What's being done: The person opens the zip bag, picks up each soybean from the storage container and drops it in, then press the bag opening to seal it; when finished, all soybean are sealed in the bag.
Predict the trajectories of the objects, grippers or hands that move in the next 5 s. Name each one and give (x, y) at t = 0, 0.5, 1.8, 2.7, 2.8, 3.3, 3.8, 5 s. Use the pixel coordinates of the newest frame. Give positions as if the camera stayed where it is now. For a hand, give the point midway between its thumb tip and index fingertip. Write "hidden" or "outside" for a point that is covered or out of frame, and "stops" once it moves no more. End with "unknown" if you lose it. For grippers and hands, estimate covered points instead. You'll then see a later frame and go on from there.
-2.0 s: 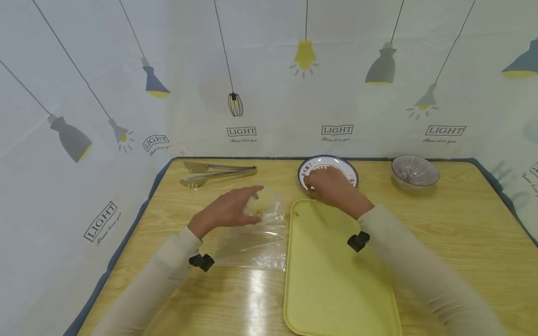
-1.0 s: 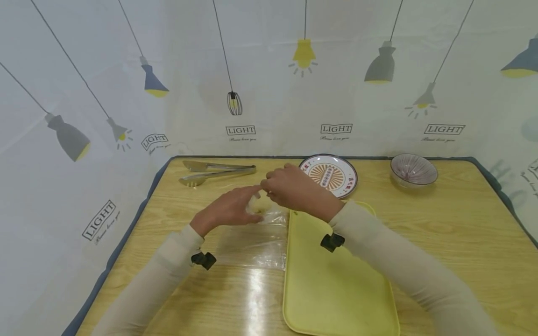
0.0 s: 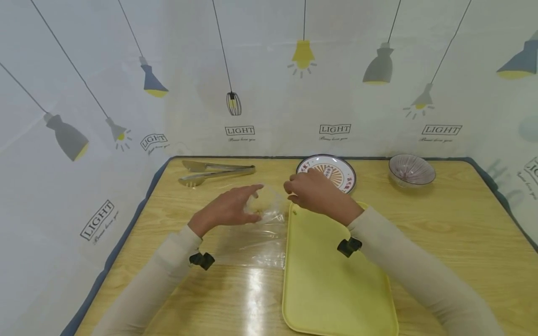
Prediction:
soybean: hidden (298, 210) (298, 209) (300, 180) (297, 182) (270, 190) (261, 189) hidden
right hand: (290, 197) (300, 209) (300, 207) (302, 182) (299, 183) (274, 189) (264, 188) (296, 207)

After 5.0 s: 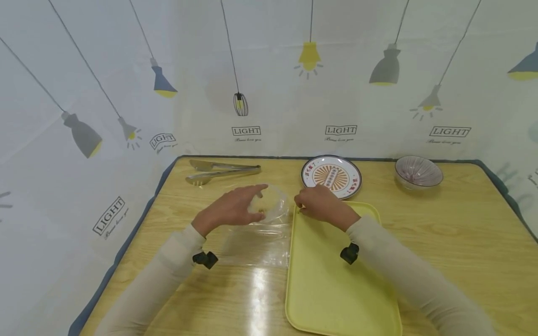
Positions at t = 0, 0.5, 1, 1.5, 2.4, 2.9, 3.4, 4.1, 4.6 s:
soybean: (299, 210) (297, 211) (301, 207) (292, 180) (275, 191) hidden hidden hidden hidden
right hand: (300, 207) (298, 209) (302, 204) (291, 182) (277, 190) (283, 199) (285, 200) (292, 187) (277, 189)

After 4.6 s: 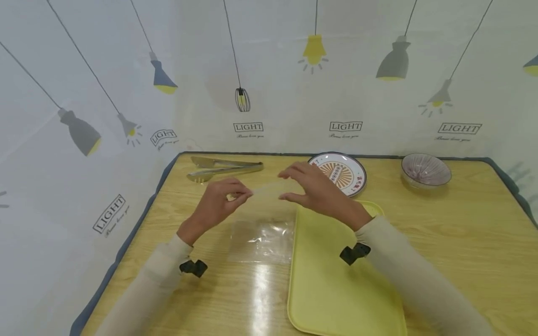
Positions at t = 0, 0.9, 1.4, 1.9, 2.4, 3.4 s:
left hand: (253, 195) (252, 199) (249, 200) (243, 199) (240, 201) (240, 183)
right hand: (280, 188) (261, 193) (271, 191) (289, 187) (296, 185) (290, 176)

